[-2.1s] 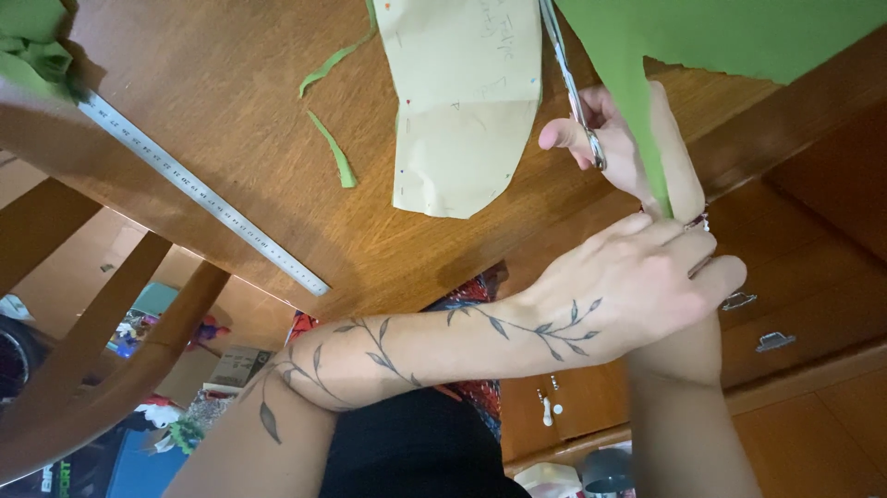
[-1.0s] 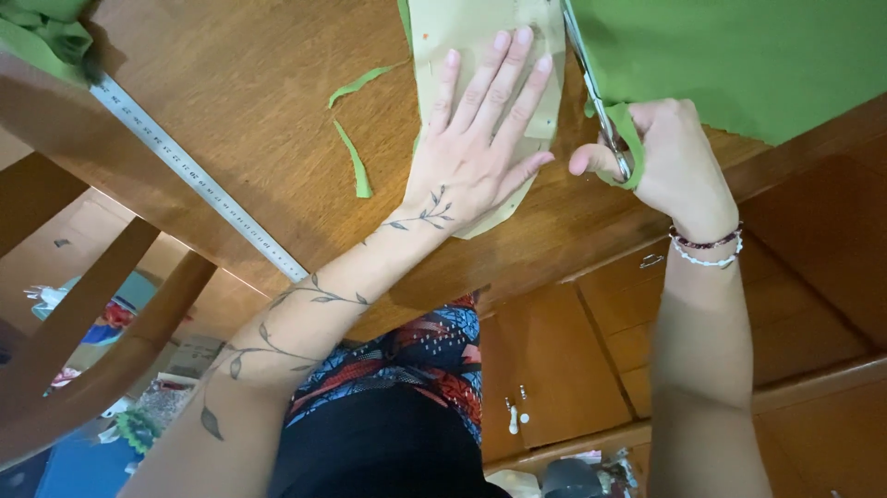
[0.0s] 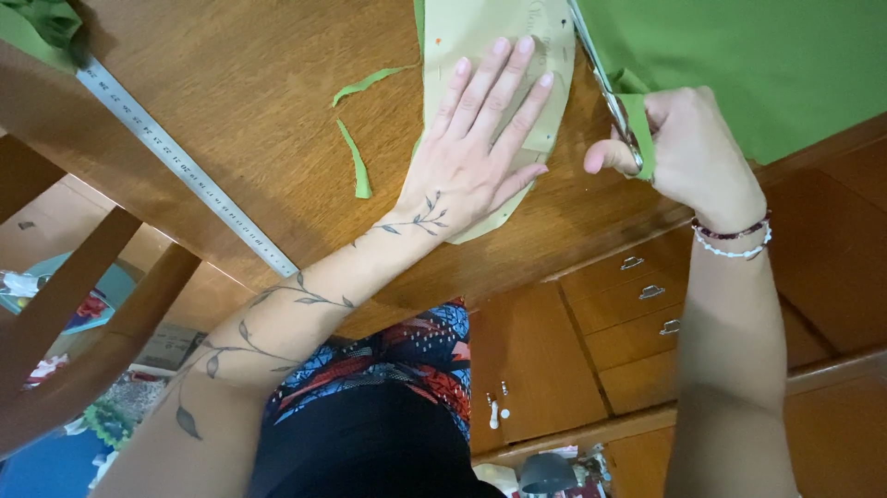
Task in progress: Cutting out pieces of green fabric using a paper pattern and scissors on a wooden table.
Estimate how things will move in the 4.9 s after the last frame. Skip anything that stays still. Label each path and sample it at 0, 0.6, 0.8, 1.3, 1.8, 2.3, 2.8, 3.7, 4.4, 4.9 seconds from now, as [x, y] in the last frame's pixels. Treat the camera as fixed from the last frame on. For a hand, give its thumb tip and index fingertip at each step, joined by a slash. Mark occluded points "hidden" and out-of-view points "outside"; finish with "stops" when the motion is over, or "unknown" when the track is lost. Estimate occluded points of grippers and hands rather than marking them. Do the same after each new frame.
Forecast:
metal scissors: [610, 94] [613, 88] [615, 86] [644, 50] outside outside outside outside outside outside
left hand: [546, 165]/[551, 76] [544, 166]/[549, 76] [544, 168]/[548, 76] [529, 174]/[537, 82] [599, 139]/[553, 46] [613, 101]/outside [610, 97]/outside [609, 96]/outside [608, 96]/[573, 3] [601, 106]/[570, 7]
right hand: [571, 160]/[658, 158] [573, 155]/[665, 154] [576, 152]/[622, 169] [643, 132]/[686, 139] [732, 36]/outside [736, 24]/outside [732, 21]/outside [704, 22]/outside [669, 27]/outside [652, 18]/outside

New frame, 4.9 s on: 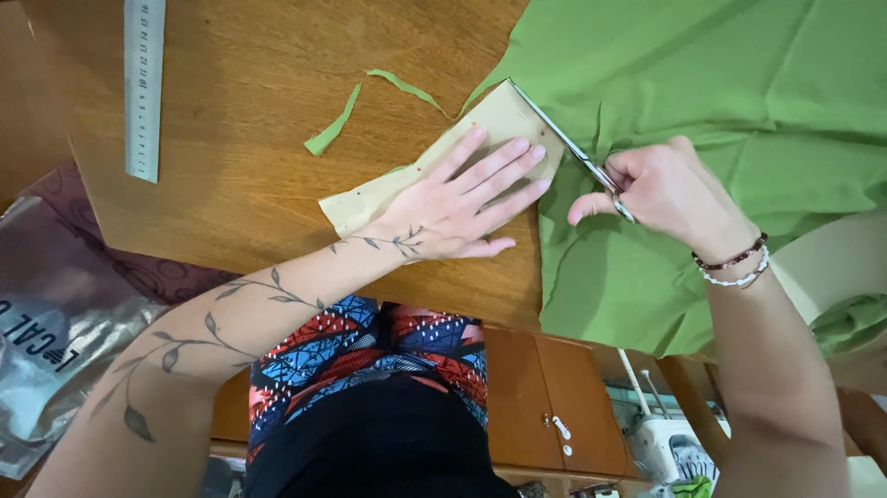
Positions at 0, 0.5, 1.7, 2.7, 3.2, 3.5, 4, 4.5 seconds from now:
metal scissors: [582, 158] [596, 183] [549, 140] [687, 320] [505, 378] [532, 317] [534, 306] [536, 314]
paper pattern pinned to green fabric piece: [460, 177] [446, 204] [437, 217] stops
long thin green fabric strip: [406, 87] [406, 87] [475, 83] [571, 185] [438, 290] [440, 305] [430, 306] [407, 294]
left hand: [511, 239]/[548, 179] [498, 268]/[528, 211] [459, 101]/[449, 113] [603, 201]/[568, 191] [442, 301]/[438, 306] [436, 312]/[421, 323] [422, 316]/[404, 325] [411, 317]/[395, 315]
right hand: [568, 221]/[643, 200] [606, 249]/[640, 234] [529, 202]/[586, 212] [646, 379]/[606, 353] [505, 444]/[498, 403] [526, 370]/[540, 356] [530, 356]/[551, 345] [522, 357]/[547, 359]

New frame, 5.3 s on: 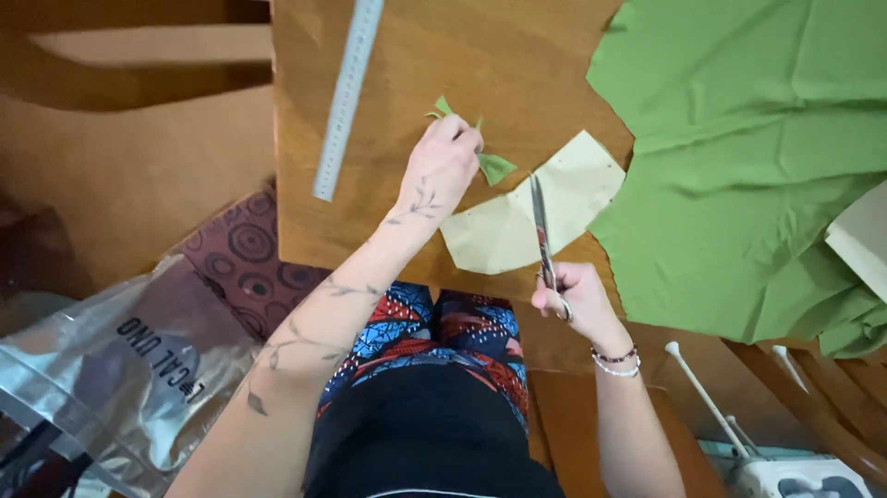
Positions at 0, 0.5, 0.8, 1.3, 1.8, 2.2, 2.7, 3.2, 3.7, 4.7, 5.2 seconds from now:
metal scissors: [545, 249] [585, 308] [641, 285] [593, 306] [550, 299] [584, 319] [609, 351] [581, 312] [553, 221] [596, 395] [588, 393]
paper pattern pinned to green fabric piece: [534, 210] [534, 210] [541, 207] [484, 186] [451, 161] [425, 317] [466, 235] [459, 221] [456, 231] [494, 330] [480, 340]
right hand: [534, 297]/[550, 305] [535, 315]/[536, 350] [588, 285]/[598, 323] [546, 310]/[554, 341] [506, 308]/[512, 335] [526, 316]/[527, 345] [562, 341]/[549, 369] [527, 309]/[543, 319] [502, 239]/[520, 242] [543, 443]/[617, 444] [541, 437]/[614, 455]

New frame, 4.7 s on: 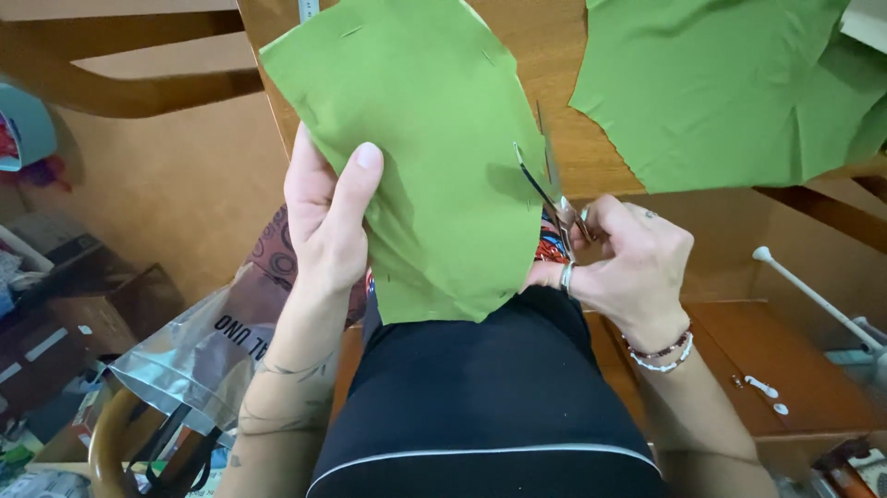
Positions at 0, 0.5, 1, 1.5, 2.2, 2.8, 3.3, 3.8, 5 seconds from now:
metal scissors: [552, 205] [545, 206] [546, 205] [549, 204] [558, 186] [557, 180] [558, 181] [591, 114] outside
paper pattern pinned to green fabric piece: [430, 159] [417, 164] [410, 165] [410, 162] [401, 164] [413, 170] [409, 165] [442, 89] [690, 127]
left hand: [365, 147]/[358, 93] [343, 157]/[328, 100] [340, 164]/[322, 107] [339, 163]/[322, 108] [348, 216]/[317, 152] [361, 223]/[329, 163] [357, 220]/[328, 161] [384, 82]/[363, 62] [647, 189]/[691, 176]
right hand: [514, 260]/[586, 245] [513, 259]/[585, 256] [512, 260]/[580, 257] [521, 251]/[580, 261] [523, 300]/[622, 246] [517, 279]/[616, 243] [521, 270]/[626, 250] [556, 168]/[563, 186] [821, 214]/[848, 206]

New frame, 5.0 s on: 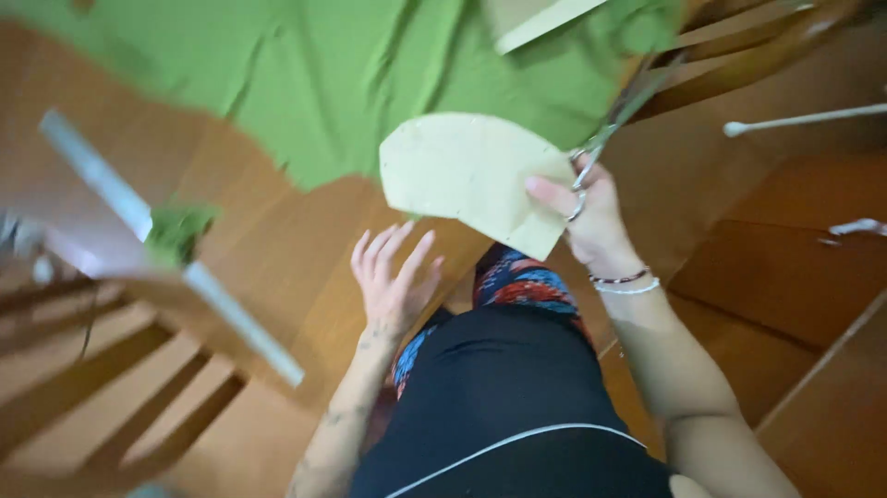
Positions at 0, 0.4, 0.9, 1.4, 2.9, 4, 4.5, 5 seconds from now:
metal scissors: [607, 131] outside outside outside [591, 60] [491, 118] [499, 112] [516, 109]
paper pattern pinned to green fabric piece: [478, 173] outside outside outside stops
large green fabric sheet: [346, 69] [346, 69] [346, 69] [346, 69] [346, 69] [346, 69] [390, 22] [434, 5]
left hand: [436, 255]/[433, 237] [569, 133]/[577, 107] [605, 111]/[610, 89] [618, 116]/[620, 99] [517, 195]/[512, 181] [425, 242]/[410, 232] [403, 166]/[361, 146] [490, 199]/[467, 159]
right hand: [530, 182]/[549, 159] outside outside outside [615, 98]/[629, 95] [513, 143]/[518, 138] [513, 141]/[533, 126] [529, 141]/[550, 122]

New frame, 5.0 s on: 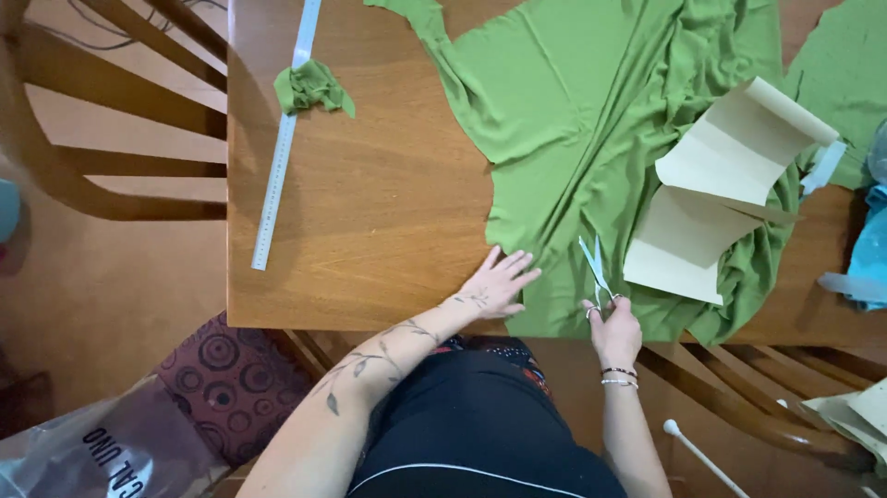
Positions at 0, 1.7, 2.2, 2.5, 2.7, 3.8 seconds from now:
metal scissors: [599, 277] [601, 321] [559, 294] [519, 294] [472, 289] [557, 352]
large green fabric sheet: [610, 159] hidden hidden hidden [569, 200] [567, 195]
right hand: [585, 304]/[608, 308] [576, 342]/[595, 349] [541, 319]/[559, 324] [517, 319]/[533, 319] [477, 320]/[498, 312] [549, 388]/[557, 388]

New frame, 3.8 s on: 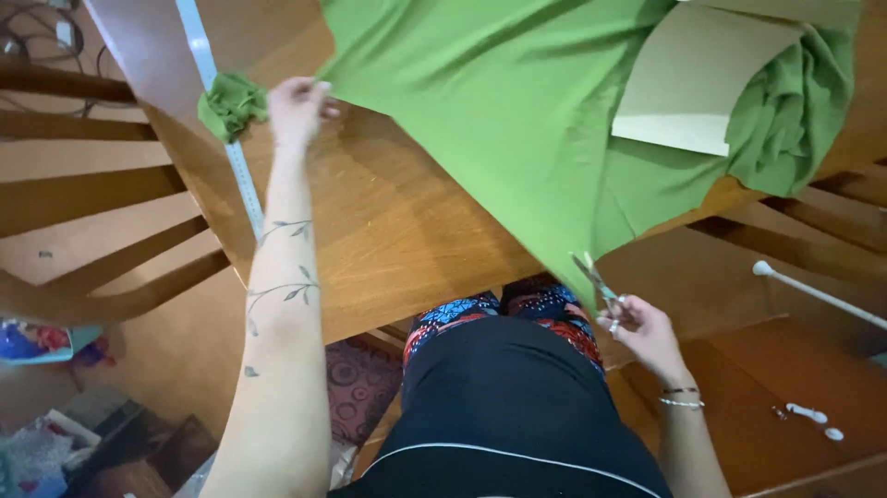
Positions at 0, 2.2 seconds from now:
metal scissors: [599, 284] outside
large green fabric sheet: [554, 104] outside
right hand: [602, 323]/[610, 321] outside

